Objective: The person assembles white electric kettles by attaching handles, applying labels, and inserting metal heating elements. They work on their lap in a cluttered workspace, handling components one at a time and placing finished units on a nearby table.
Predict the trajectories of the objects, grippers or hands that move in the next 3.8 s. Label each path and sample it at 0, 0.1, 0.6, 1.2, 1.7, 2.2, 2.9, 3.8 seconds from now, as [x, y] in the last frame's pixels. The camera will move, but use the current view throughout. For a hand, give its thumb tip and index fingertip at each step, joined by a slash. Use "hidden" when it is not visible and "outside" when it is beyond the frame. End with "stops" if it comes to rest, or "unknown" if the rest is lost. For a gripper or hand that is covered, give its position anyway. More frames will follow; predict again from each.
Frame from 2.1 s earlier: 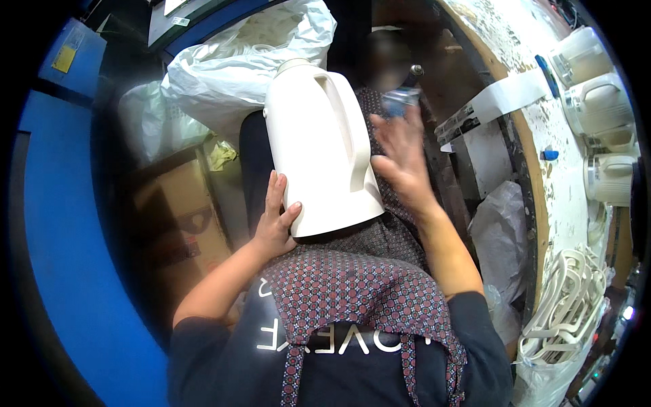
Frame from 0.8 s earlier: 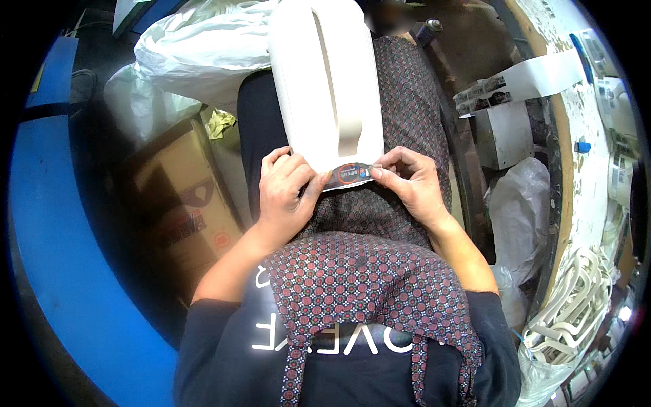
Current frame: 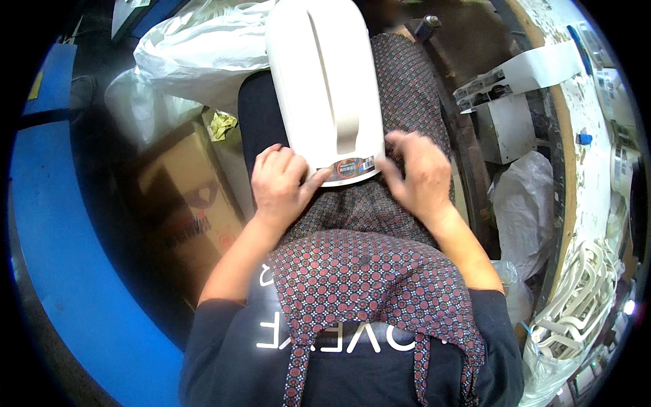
white plastic kettle body: [325, 90] [329, 84] [270, 112] [257, 281] [314, 123] [313, 107] [340, 99] [422, 180]
thin white plastic sprue: hidden hidden [174, 8] [289, 254] [338, 122] hidden hidden hidden
white sealing ring: hidden hidden hidden hidden hidden hidden [443, 116] [408, 190]
left hand: [313, 169]/[303, 162] [304, 168]/[289, 143] [186, 68]/outside [223, 259]/[352, 28] [348, 137]/[314, 8] [358, 123]/[336, 108] [341, 164]/[305, 70] [407, 202]/[406, 164]
right hand: [392, 156]/[395, 137] [386, 145]/[404, 107] [431, 127]/[388, 73] [286, 257]/[310, 232] [356, 162]/[365, 121] outside [429, 122]/[431, 112] [422, 208]/[415, 193]

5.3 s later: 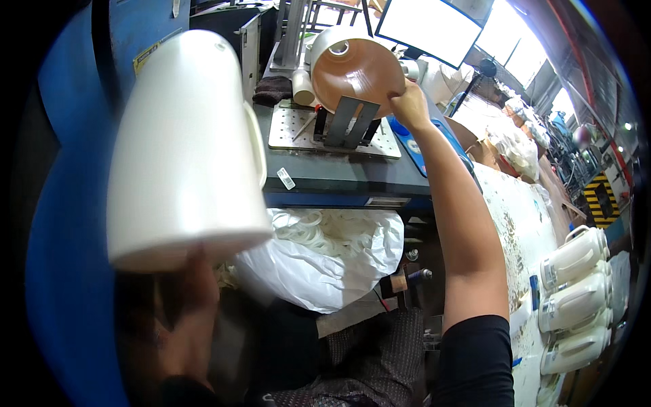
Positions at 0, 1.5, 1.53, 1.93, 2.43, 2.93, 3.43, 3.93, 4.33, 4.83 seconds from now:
white plastic kettle body: [188, 158] [348, 70] stops
white plastic kettle body: [355, 73] [332, 336] [331, 333] [341, 335] [313, 331] [302, 313] [315, 322] [381, 366] [369, 356] [391, 363]
round chrome and white kettle base: hidden outside outside outside outside outside [462, 365] [448, 361] [449, 370] [468, 371]
left hand: [190, 245]/[180, 230] [302, 248]/[302, 230] [308, 245]/[305, 226] [311, 230]/[326, 225] [244, 244]/[259, 234] [200, 284]/[228, 271] [220, 301]/[246, 288] [241, 348]/[269, 304] [215, 299]/[242, 278] [228, 303]/[242, 272]
right hand: [387, 91]/[384, 74] outside outside outside outside outside/[416, 400] [421, 387]/[481, 354] [445, 361]/[436, 344] [428, 381]/[448, 356] [452, 382]/[460, 356]

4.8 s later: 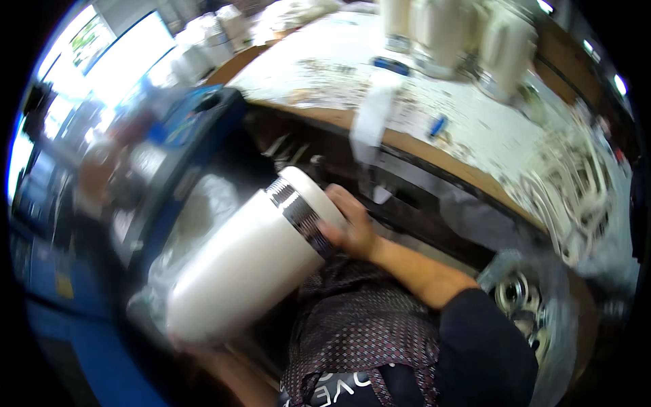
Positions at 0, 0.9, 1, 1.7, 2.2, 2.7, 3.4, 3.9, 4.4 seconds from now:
white plastic kettle body: [247, 270] [241, 256] [251, 252] [233, 289] [304, 297] [229, 303] [218, 276] [198, 314] [204, 334]
white U-shaped carry handle: hidden hidden hidden hidden [282, 185] [273, 153] [198, 221] [197, 251] [193, 262]
left hand: [175, 331]/[173, 310] [154, 295]/[161, 282] [157, 297]/[164, 286] [182, 333]/[165, 312] [314, 290]/[284, 260] [282, 325]/[215, 311] [270, 343]/[197, 308] [250, 267]/[240, 245] [255, 273]/[260, 262]
right hand: [315, 229]/[314, 200] [309, 254]/[312, 213] [309, 236]/[321, 202] [492, 161]/[503, 141] [341, 279]/[334, 269] [309, 190]/[306, 206] [256, 247]/[251, 238] [263, 274]/[263, 268] [292, 288]/[283, 285]

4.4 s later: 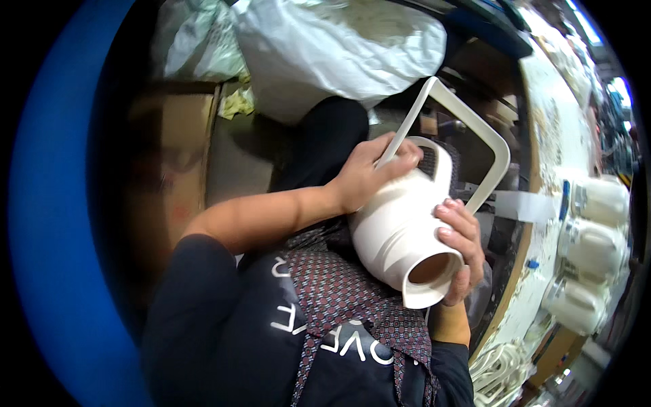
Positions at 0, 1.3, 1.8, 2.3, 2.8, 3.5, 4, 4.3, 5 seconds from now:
white plastic kettle body: [409, 232] [581, 327] [588, 306] [587, 300] stops
round chrome and white kettle base: hidden [552, 305] [563, 290] [556, 288] stops
white U-shaped carry handle: [470, 114] hidden [598, 284] [597, 275] stops
long strip of sticker labels: [523, 206] [523, 206] [523, 206] [523, 206] [523, 206] [523, 206] [554, 209] [590, 247] [513, 221]
left hand: [411, 164]/[414, 157] [413, 210]/[427, 213] [414, 237]/[430, 234] [415, 237]/[431, 235] [410, 237]/[427, 231] [405, 237]/[422, 233] [416, 227]/[434, 223] [535, 241]/[575, 161] [562, 201]/[556, 185]
right hand: [466, 268]/[437, 229] [574, 310]/[568, 311] [559, 287]/[559, 299] [530, 285]/[534, 292] [515, 296]/[520, 300] [542, 261]/[552, 266] [591, 216]/[590, 219] [603, 258]/[621, 235] [542, 245]/[557, 240]

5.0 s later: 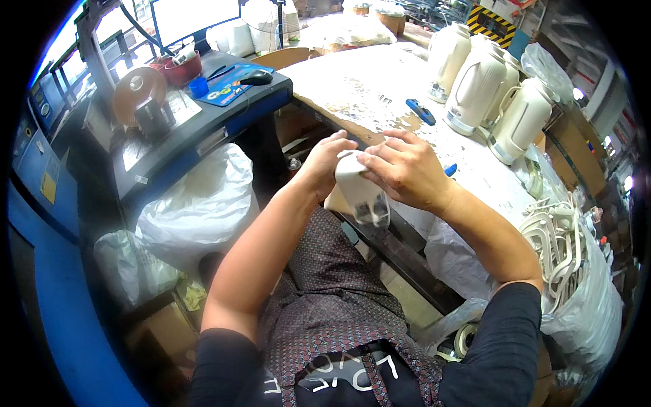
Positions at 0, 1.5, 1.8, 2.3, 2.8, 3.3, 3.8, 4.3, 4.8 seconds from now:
long strip of sticker labels: [361, 188] [395, 141] [421, 110] [390, 172] [396, 169] [404, 173] stops
blue smartphone: [420, 111] [438, 133] [452, 129] [436, 127] [433, 123] [439, 126] stops
left hand: [352, 139]/[356, 133] [411, 115]/[414, 114] [445, 68]/[445, 63] [420, 137]/[413, 123] [417, 149]/[412, 125] [303, 277]/[302, 258] [394, 164]/[411, 141] [429, 155]/[431, 142] unknown
right hand: [369, 176]/[367, 160] [429, 117]/[436, 132] [453, 125]/[449, 139] [434, 137]/[448, 130] [431, 131]/[446, 126] [441, 138]/[457, 129] [442, 138]/[454, 131] [456, 125]/[455, 131] [448, 124]/[451, 129]

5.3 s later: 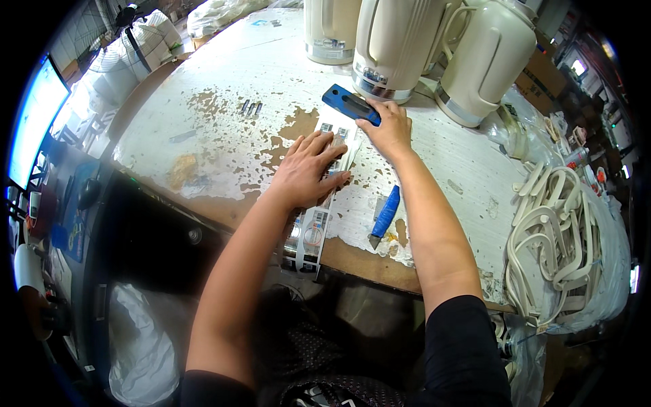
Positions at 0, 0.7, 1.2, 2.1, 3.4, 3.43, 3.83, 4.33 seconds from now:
white plastic kettle body: hidden hidden hidden hidden outside outside outside [206, 372]
dark sticker label: hidden [338, 140] [339, 141] [279, 205] [210, 373] [209, 374] [115, 381] [212, 395]
long strip of sticker labels: [315, 198] [317, 194] [318, 196] [313, 222] stops
left hand: [345, 174]/[341, 146] [299, 131]/[302, 131] [313, 152]/[314, 140] [237, 233]/[228, 183] outside outside unknown
right hand: [355, 123]/[369, 102] [343, 131]/[346, 124] [344, 121]/[348, 121] [280, 169]/[283, 166] [220, 374]/[216, 369] [219, 373]/[216, 368] outside/[121, 366] [254, 403]/outside

